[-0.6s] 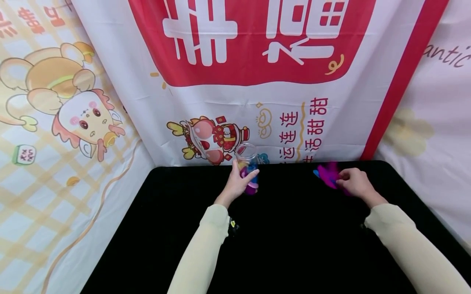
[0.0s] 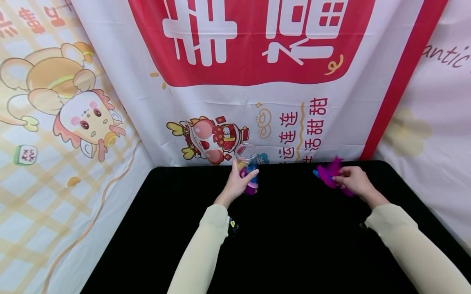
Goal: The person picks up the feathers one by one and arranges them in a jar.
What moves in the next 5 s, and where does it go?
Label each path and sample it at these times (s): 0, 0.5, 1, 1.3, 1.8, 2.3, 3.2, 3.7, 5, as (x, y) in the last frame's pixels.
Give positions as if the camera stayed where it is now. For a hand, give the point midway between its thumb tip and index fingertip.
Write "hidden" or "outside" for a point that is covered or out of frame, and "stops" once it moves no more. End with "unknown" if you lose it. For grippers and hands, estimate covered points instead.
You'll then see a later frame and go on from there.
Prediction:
fluffy magenta feather: (335, 170) (331, 168) (324, 167) (321, 166) (318, 165) (316, 165) (307, 162) (304, 159) (293, 153)
right hand: (329, 178) (325, 176) (319, 174) (315, 173) (313, 172) (310, 172) (302, 169) (298, 166) (287, 159)

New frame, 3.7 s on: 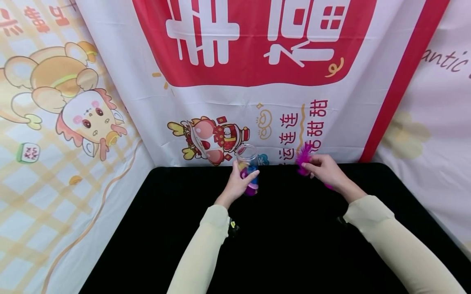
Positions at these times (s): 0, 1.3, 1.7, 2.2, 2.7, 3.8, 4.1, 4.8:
fluffy magenta feather: (304, 160) (294, 154) (289, 152) (285, 150) (280, 149) (274, 146) (272, 143) (266, 138)
right hand: (299, 166) (288, 160) (283, 159) (278, 157) (274, 156) (265, 150) (264, 148) (258, 144)

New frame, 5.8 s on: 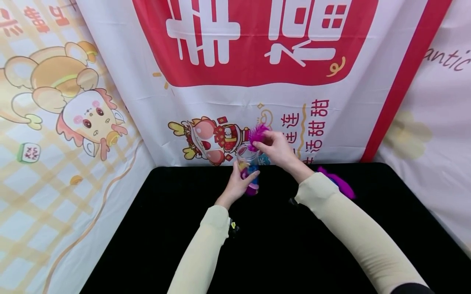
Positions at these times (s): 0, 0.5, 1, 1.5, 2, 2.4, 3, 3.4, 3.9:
fluffy magenta feather: (257, 137) (254, 138) (246, 147) (251, 182) stops
right hand: (250, 142) (248, 143) (248, 147) (249, 147) (254, 148) (267, 155) (282, 165) (289, 173) (301, 175)

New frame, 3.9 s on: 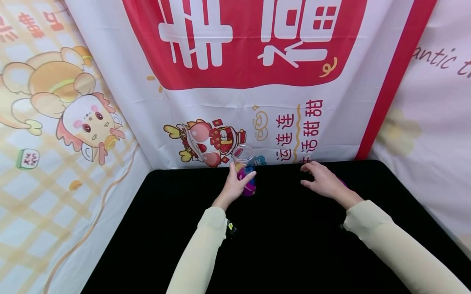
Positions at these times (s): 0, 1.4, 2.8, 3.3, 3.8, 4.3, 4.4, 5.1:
right hand: (297, 176) (324, 180) (332, 181) (334, 181) (335, 180) (337, 178) (338, 178) (342, 178)

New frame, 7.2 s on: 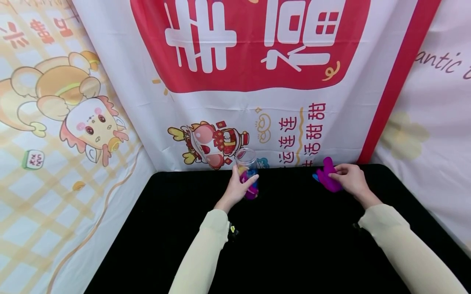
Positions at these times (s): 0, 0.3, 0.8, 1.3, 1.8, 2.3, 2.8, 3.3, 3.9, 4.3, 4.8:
broad magenta feather: (330, 173) (329, 173) (322, 171) (317, 170) (313, 168) (310, 167) (306, 166) (304, 165) (301, 162) (297, 160) (294, 158)
right hand: (327, 173) (326, 174) (317, 170) (312, 169) (309, 167) (306, 166) (301, 164) (299, 162) (296, 160) (292, 158) (288, 156)

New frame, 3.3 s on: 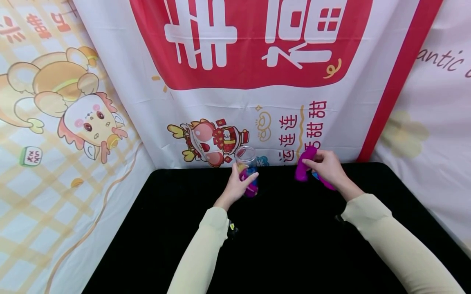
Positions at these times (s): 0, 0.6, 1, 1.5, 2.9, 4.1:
broad magenta feather: (304, 163) (301, 160) (298, 158) (294, 156) (284, 150) (268, 140)
right hand: (300, 160) (296, 158) (293, 156) (289, 154) (278, 147) (263, 137)

